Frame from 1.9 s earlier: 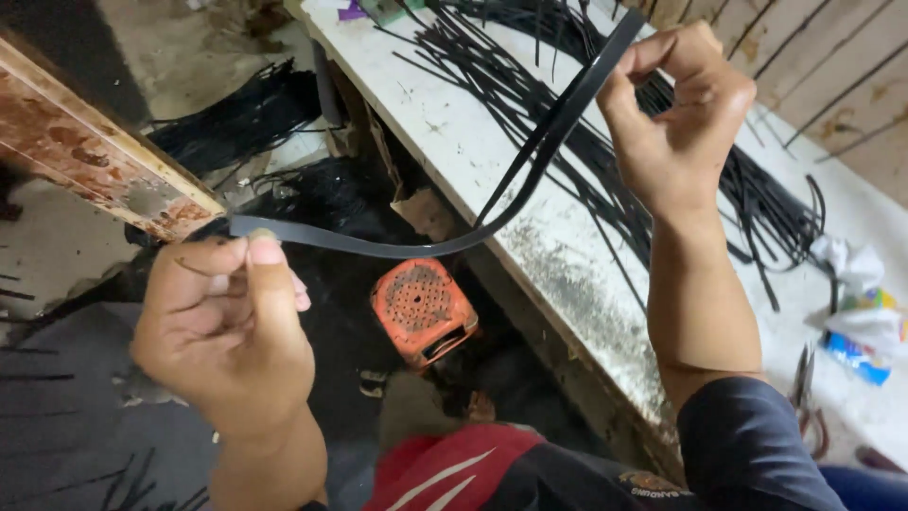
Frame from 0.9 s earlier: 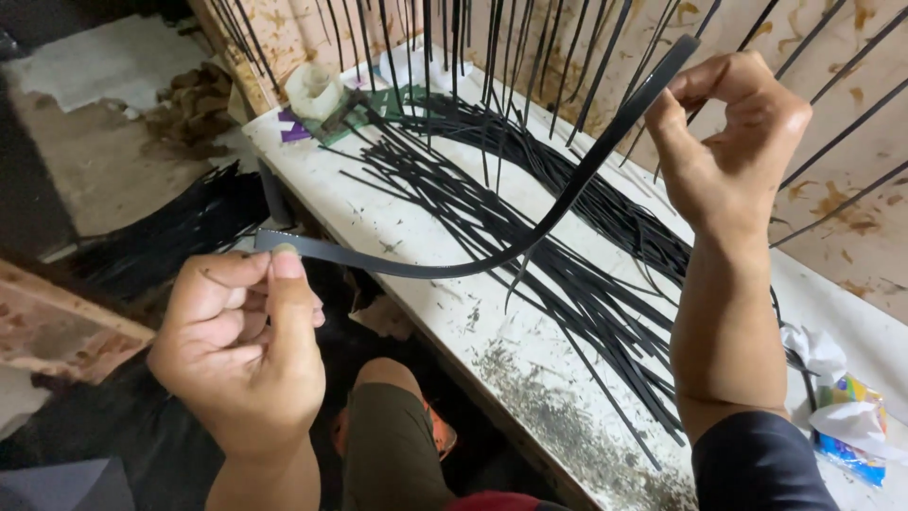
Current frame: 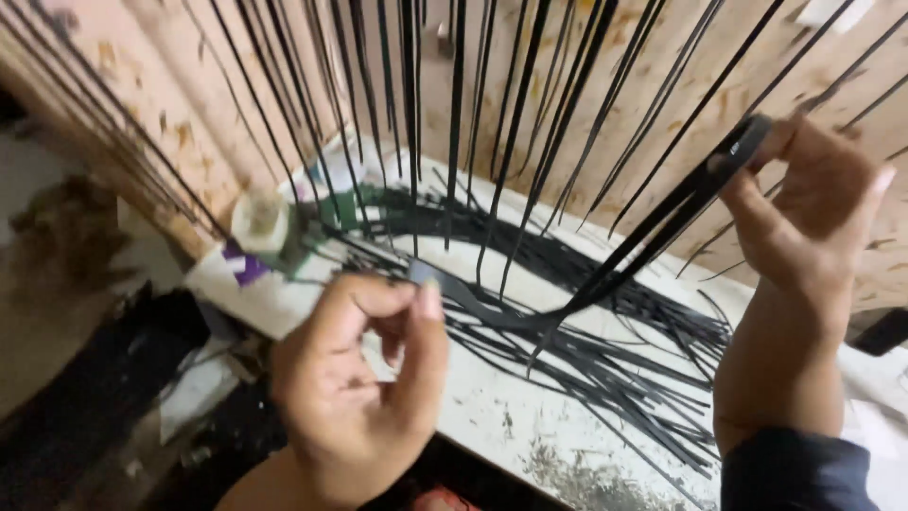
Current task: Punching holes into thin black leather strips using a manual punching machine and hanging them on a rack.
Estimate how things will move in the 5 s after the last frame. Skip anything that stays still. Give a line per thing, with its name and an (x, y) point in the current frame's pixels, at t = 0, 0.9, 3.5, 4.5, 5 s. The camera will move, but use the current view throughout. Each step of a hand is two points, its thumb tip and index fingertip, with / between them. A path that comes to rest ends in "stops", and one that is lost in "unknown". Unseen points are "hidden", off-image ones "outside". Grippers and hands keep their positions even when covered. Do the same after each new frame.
long black leather strip: (556, 317) outside hidden hidden hidden
right hand: (726, 169)/(724, 169) (879, 5)/(891, 16) unknown

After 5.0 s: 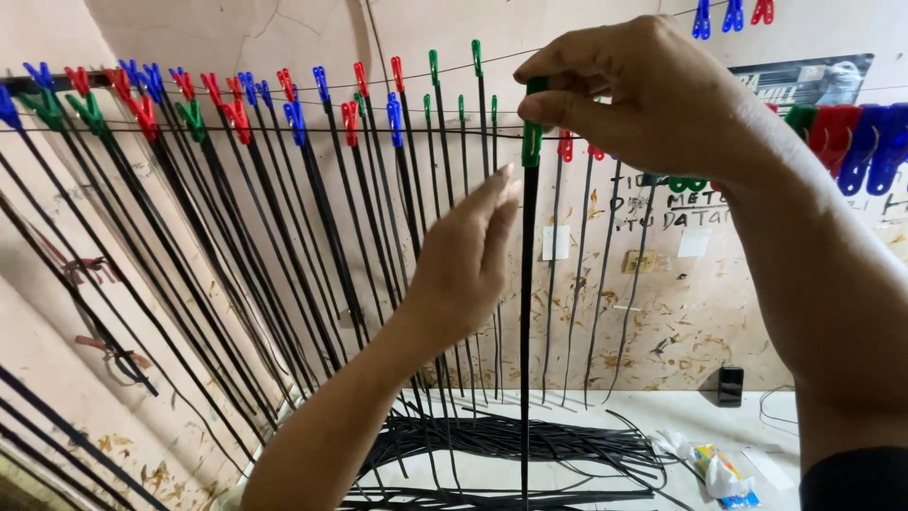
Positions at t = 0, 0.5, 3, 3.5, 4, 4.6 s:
long black leather strip: (526, 334) (442, 355) (42, 364) (57, 361) hidden hidden
green clothespin: (533, 125) (430, 133) hidden hidden hidden hidden
left hand: (513, 201)/(510, 172) (444, 302)/(433, 257) (36, 389)/(50, 375) (38, 383)/(43, 377) (209, 412)/(206, 388) (362, 468)/(365, 465)
right hand: (526, 115)/(516, 73) (417, 111)/(419, 80) outside unknown

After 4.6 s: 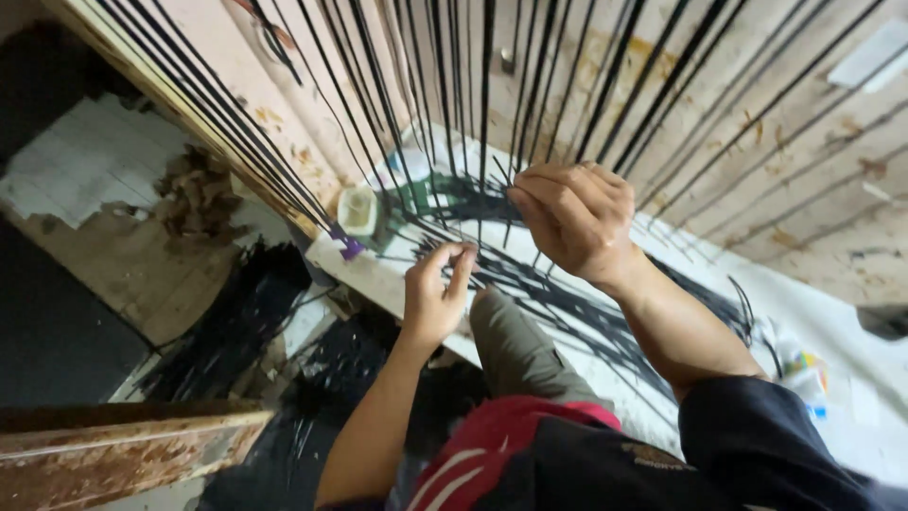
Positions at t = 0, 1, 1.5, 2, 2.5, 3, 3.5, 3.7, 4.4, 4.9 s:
black leather strip: hidden hidden hidden hidden hidden (600, 388) (602, 388) (672, 458) outside outside
left hand: (472, 254)/(475, 252) (544, 340)/(537, 347) (573, 369)/(573, 368) (641, 434)/(643, 430) (658, 457)/(658, 450) (650, 460)/(648, 454) (650, 462)/(647, 455) (651, 452)/(649, 445) (730, 474)/(727, 470) (770, 487)/(770, 484)
right hand: (515, 191)/(516, 186) (620, 336)/(622, 337) (619, 359)/(620, 359) (644, 402)/(645, 404) (616, 376)/(614, 369) (588, 351)/(586, 341) (588, 355)/(593, 350) (619, 385)/(620, 379) (730, 474)/(733, 468) (764, 488)/(767, 482)

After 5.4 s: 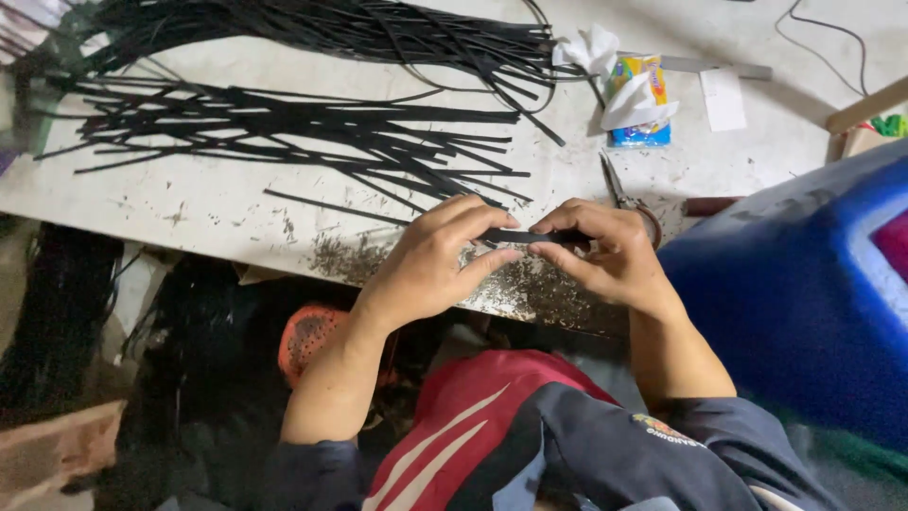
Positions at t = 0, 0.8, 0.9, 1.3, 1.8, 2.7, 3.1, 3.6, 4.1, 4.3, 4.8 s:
black leather strip: (511, 236) (608, 143) (614, 143) (815, 181) outside outside outside outside outside outside outside
left hand: (508, 243)/(514, 228) (568, 200)/(585, 187) (598, 202)/(611, 195) (742, 197)/(752, 195) outside outside outside outside outside outside outside
right hand: (532, 247)/(534, 235) (625, 226)/(628, 212) (620, 221)/(626, 205) (765, 228)/(766, 217) outside outside outside outside outside outside outside

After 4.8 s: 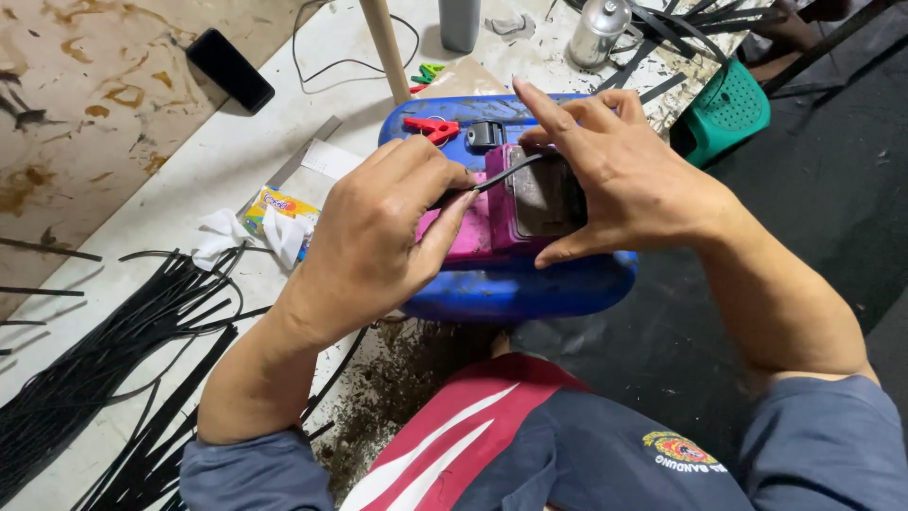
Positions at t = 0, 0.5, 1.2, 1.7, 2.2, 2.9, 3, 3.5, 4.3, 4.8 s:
black leather strip: (490, 182) (465, 198) (522, 177) (506, 171) (517, 176) (549, 179) (549, 179) (543, 182) (545, 184) (536, 183)
left hand: (473, 194)/(468, 187) (446, 210)/(441, 204) (501, 183)/(500, 176) (481, 177)/(476, 170) (496, 180)/(492, 176) (537, 177)/(515, 187) (536, 179)/(514, 187) (528, 190)/(527, 184) (522, 188)/(523, 183) (528, 194)/(523, 177)
right hand: (540, 271)/(522, 87) (516, 263)/(499, 82) (590, 175)/(582, 165) (560, 171)/(562, 167) (569, 177)/(574, 174) (601, 178)/(600, 184) (591, 180)/(589, 181) (599, 182)/(592, 184) (613, 186)/(604, 186) (588, 184)/(580, 184)

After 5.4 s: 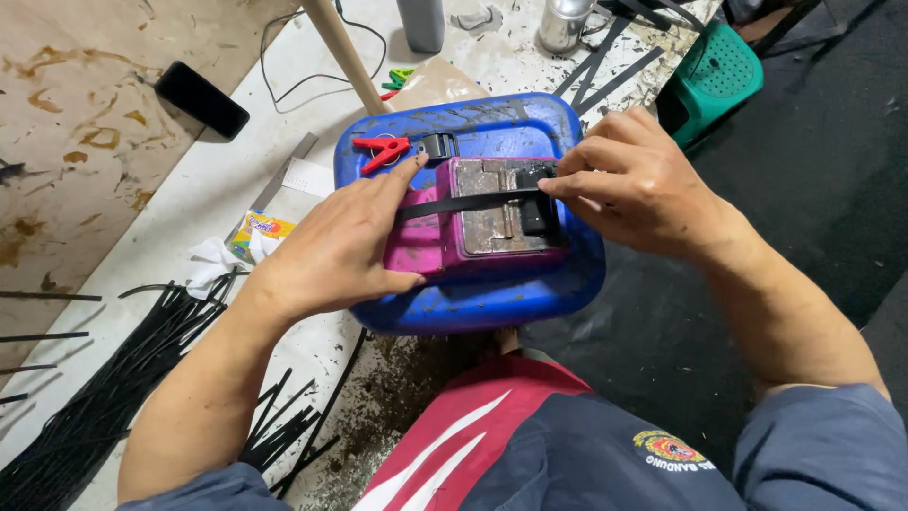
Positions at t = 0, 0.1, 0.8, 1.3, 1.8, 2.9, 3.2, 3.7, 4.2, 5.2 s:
black leather strip: (454, 204) (459, 201) (494, 194) (530, 189) (533, 190) (534, 193) stops
pink box machine with black roller: (472, 220) (477, 218) (506, 233) stops
left hand: (421, 285)/(421, 156) (425, 284)/(427, 155) (491, 207)/(475, 186) (509, 182)/(499, 186) (505, 194)/(503, 186) (503, 193)/(510, 193) stops
right hand: (553, 188)/(545, 189) (558, 187)/(551, 187) (563, 187)/(555, 185) (578, 194)/(582, 192) (586, 191)/(591, 187) (563, 193)/(560, 189) (588, 194)/(602, 194) (584, 194)/(593, 187) (563, 196)/(573, 191) (567, 208)/(572, 192)

